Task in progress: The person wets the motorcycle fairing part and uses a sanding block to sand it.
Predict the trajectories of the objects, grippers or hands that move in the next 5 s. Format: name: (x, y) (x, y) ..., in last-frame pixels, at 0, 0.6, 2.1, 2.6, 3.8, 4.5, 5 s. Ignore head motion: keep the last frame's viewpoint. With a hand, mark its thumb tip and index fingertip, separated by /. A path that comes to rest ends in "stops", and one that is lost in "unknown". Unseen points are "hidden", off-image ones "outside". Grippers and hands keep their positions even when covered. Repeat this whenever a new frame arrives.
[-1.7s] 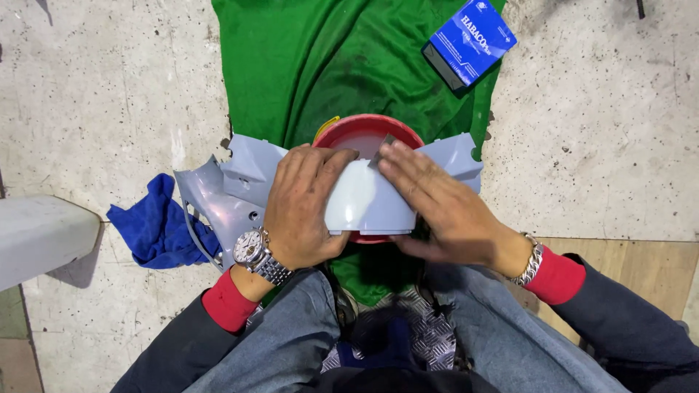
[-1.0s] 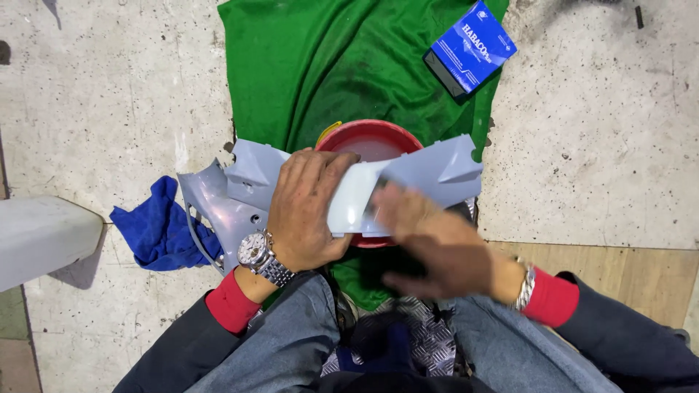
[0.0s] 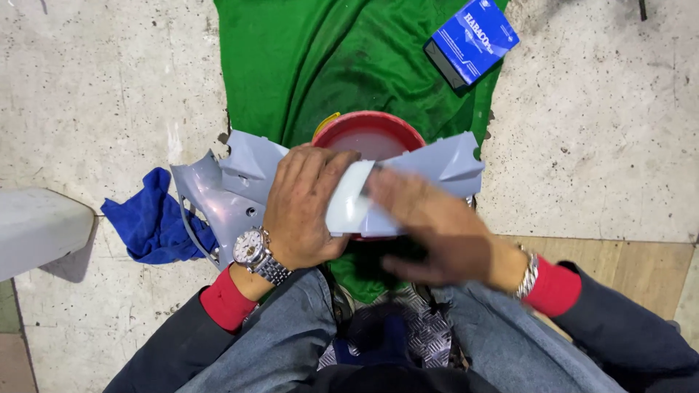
light grey-blue V-shaped fairing panel: (356, 198) (359, 198) (330, 126) (371, 184) (363, 196) (360, 191) (366, 195)
small dark grey sanding block: (375, 181) (385, 165) hidden (409, 225) (386, 158) (377, 193) (397, 154)
left hand: (365, 217)/(357, 154) (358, 226)/(354, 155) (314, 166)/(292, 92) (364, 215)/(357, 140) (356, 221)/(364, 149) (369, 222)/(365, 153) (366, 219)/(366, 150)
right hand: (382, 267)/(369, 196) (381, 248)/(382, 177) (372, 193)/(368, 194) (443, 245)/(415, 219) (384, 250)/(388, 172) (378, 287)/(370, 219) (381, 255)/(389, 174)

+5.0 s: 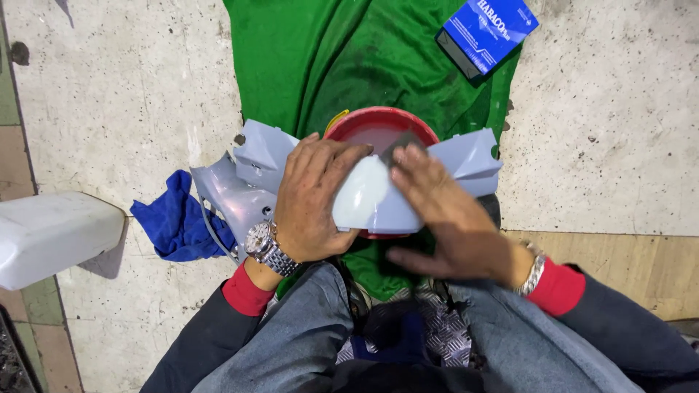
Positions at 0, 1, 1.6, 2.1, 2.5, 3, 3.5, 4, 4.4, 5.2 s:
small dark grey sanding block: (403, 152) (393, 165) (376, 219) (417, 138) (392, 183) (406, 150) (398, 174) (405, 149) (406, 146) (400, 154)
left hand: (372, 218)/(369, 149) (373, 218)/(369, 150) (366, 225)/(368, 152) (371, 220)/(369, 150) (368, 216)/(368, 150) (370, 217)/(368, 146) (366, 217)/(368, 147) (369, 217)/(367, 147) (367, 217)/(368, 148) (369, 202)/(366, 140)
right hand: (389, 254)/(395, 172) (393, 247)/(392, 181) (383, 282)/(363, 247) (407, 224)/(408, 152) (388, 259)/(376, 206) (402, 224)/(398, 165) (390, 254)/(383, 196) (400, 235)/(390, 179) (395, 239)/(399, 167) (398, 233)/(388, 173)

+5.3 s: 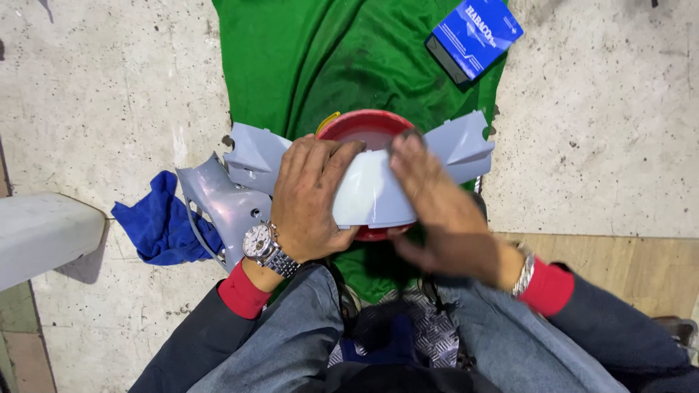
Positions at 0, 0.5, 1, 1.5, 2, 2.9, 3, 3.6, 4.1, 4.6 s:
small dark grey sanding block: (405, 144) (380, 181) (387, 181) (405, 138) (374, 207) (408, 145) (383, 193) (388, 189) (439, 129) (383, 190)
right hand: (390, 234)/(388, 160) (382, 245)/(365, 201) (387, 254)/(370, 207) (400, 220)/(395, 153) (378, 274)/(357, 229) (394, 240)/(386, 178) (391, 256)/(368, 217) (390, 267)/(376, 211) (406, 222)/(425, 139) (387, 287)/(370, 214)

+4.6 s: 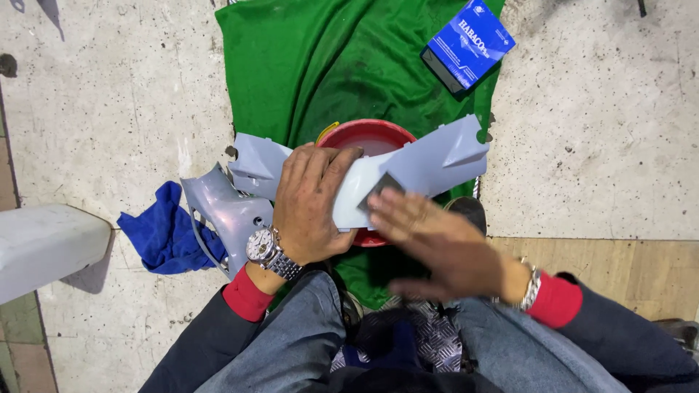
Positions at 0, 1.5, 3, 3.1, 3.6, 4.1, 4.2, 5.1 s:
small dark grey sanding block: (381, 196) (404, 149) (378, 185) (375, 192) (395, 152) (393, 148) (392, 159) (424, 124)
left hand: (358, 208)/(359, 150) (360, 222)/(361, 153) (365, 219)/(360, 153) (364, 217)/(360, 153) (360, 205)/(358, 141) stops
right hand: (387, 291)/(369, 220) (385, 242)/(396, 162) (375, 282)/(368, 204) (377, 276)/(365, 209) (378, 258)/(384, 168) (392, 237)/(387, 156) (387, 258)/(385, 169) (417, 193)/(411, 130)

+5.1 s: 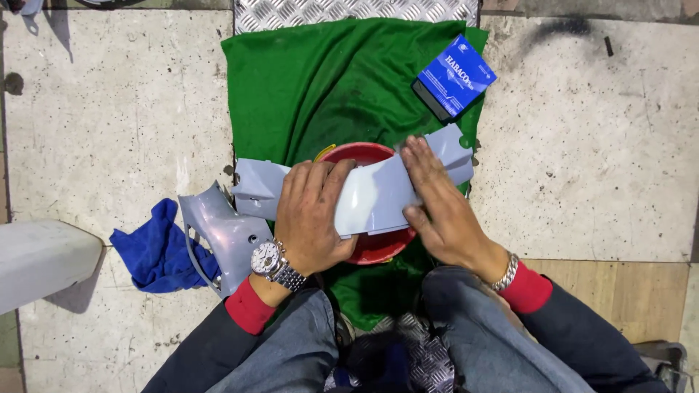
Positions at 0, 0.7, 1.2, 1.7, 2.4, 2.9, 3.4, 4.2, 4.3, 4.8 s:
small dark grey sanding block: (414, 147) (410, 151) (383, 187) (377, 182) (370, 209) (398, 165) (377, 188) (372, 211) (377, 188) (373, 192)
right hand: (408, 210)/(402, 152) (394, 235)/(400, 158) (387, 276)/(374, 201) (378, 275)/(367, 198) (374, 307)/(355, 227) (389, 258)/(390, 175) (384, 270)/(367, 200) (367, 305)/(352, 233) (382, 271)/(367, 199) (376, 289)/(368, 205)

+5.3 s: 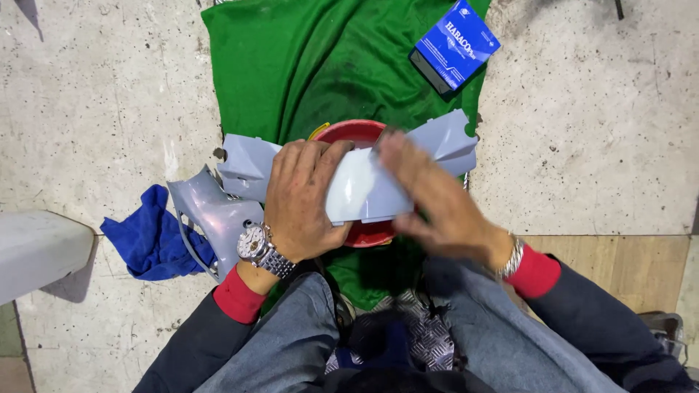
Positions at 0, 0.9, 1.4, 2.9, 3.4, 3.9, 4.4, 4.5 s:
small dark grey sanding block: (387, 141) (378, 177) (402, 143) (399, 133) (374, 191) (395, 134) (373, 187) (398, 131)
left hand: (351, 215)/(350, 146) (349, 209)/(345, 142) (350, 202)/(350, 138) (354, 210)/(348, 141) (357, 208)/(346, 146) (354, 200)/(349, 138) stops
right hand: (394, 221)/(383, 155) (386, 264)/(368, 197) (389, 243)/(392, 158) (402, 214)/(394, 136) (374, 294)/(357, 213) (390, 232)/(386, 147) (381, 278)/(360, 210) (390, 212)/(387, 143)

